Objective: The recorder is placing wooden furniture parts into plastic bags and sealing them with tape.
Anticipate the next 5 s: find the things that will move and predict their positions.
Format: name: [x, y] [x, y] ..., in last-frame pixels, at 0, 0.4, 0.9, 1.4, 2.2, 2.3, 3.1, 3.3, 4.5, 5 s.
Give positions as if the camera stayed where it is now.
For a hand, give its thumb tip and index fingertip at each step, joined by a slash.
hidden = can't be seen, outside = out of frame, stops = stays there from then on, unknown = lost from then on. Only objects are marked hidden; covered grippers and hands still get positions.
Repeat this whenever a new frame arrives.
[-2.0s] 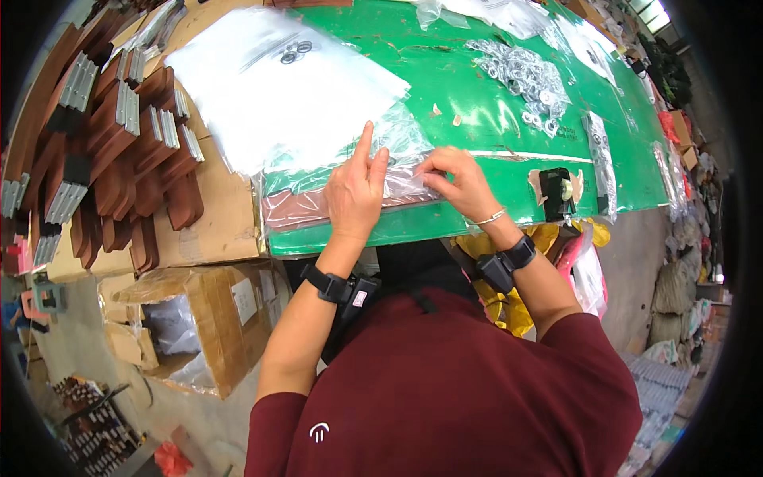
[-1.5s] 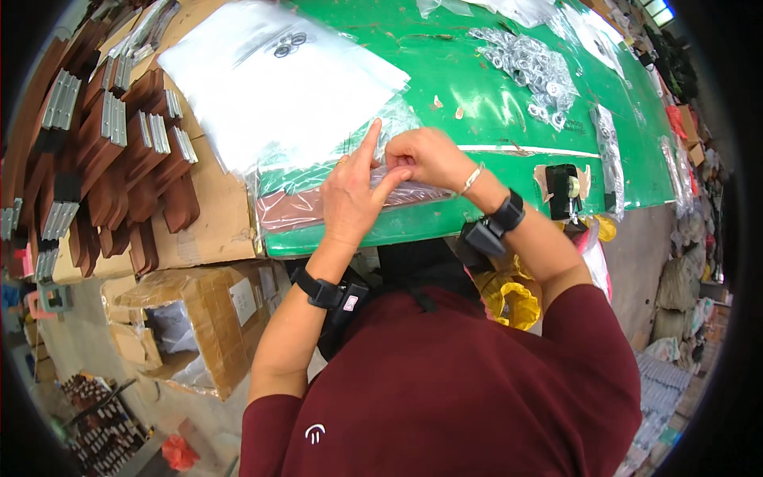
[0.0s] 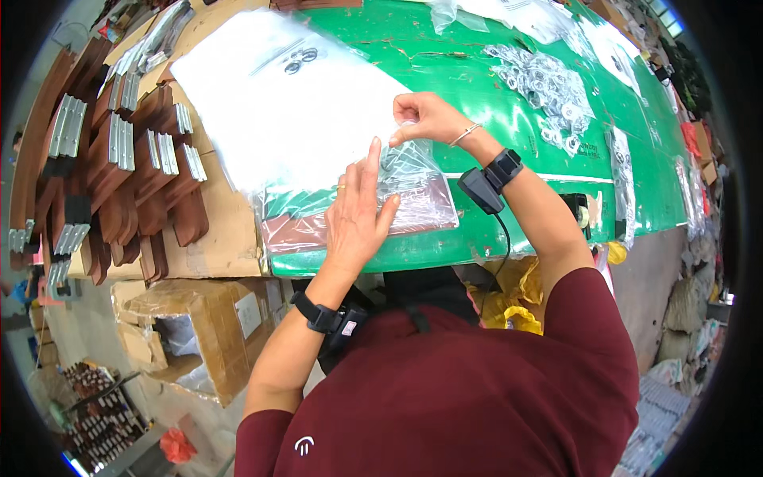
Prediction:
brown wooden parts in a clear plastic bag: [360, 217] [361, 216] [360, 217] [361, 217] [363, 216] [361, 217] [362, 217] [374, 220] [392, 220] [389, 214]
left hand: [395, 200]/[373, 142] [394, 198]/[366, 142] [390, 193]/[355, 136] [364, 201]/[357, 131] [414, 227]/[422, 214] [411, 230]/[419, 222] [416, 231]/[437, 203] [428, 234]/[439, 189] [432, 221]/[445, 196] [414, 228]/[428, 209]
right hand: [392, 144]/[400, 128] [411, 125]/[423, 127] [427, 156]/[429, 149] [435, 231]/[439, 210] [432, 230]/[436, 214] [432, 231]/[437, 217] [436, 231]/[437, 227] [450, 225]/[454, 220] [453, 233]/[458, 201] [514, 227]/[530, 207]

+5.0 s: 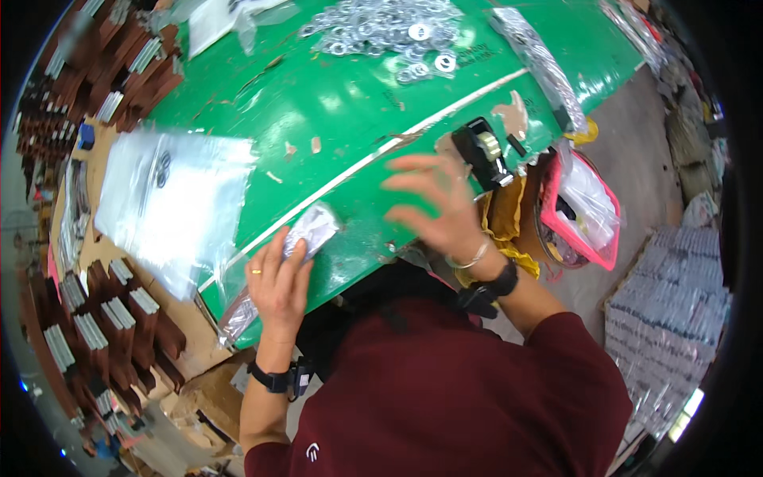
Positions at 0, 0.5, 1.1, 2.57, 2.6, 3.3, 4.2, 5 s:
brown wooden parts in a clear plastic bag: [277, 270] [400, 186] [412, 187] [356, 228] [356, 227] [355, 222] [282, 211] [300, 218]
left hand: [311, 263]/[306, 244] [428, 188]/[432, 162] [441, 187]/[450, 163] [407, 218]/[416, 201] [407, 216]/[414, 199] [404, 218]/[409, 182] [295, 246]/[229, 196] [282, 171]/[292, 179]
right hand: [402, 211]/[404, 183] [482, 166]/[501, 151] [508, 195]/[509, 187] [434, 203]/[449, 166] [434, 202]/[449, 165] [429, 204]/[435, 156] [341, 157]/[337, 136] [365, 140]/[364, 153]

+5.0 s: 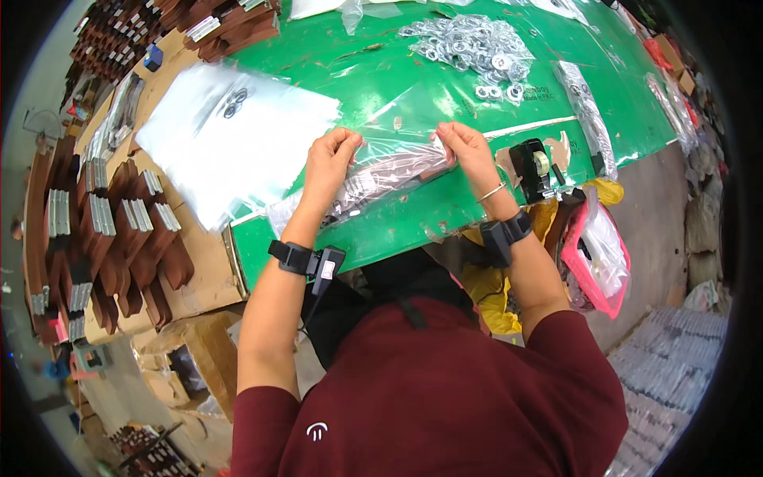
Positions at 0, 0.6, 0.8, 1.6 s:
left hand: [359, 137]/[363, 149] [375, 170]/[367, 133] [377, 189]/[374, 153] [375, 169]/[368, 175]
right hand: [439, 133]/[434, 146] [453, 146]/[447, 130] [441, 175]/[437, 146] [425, 168]/[425, 172]

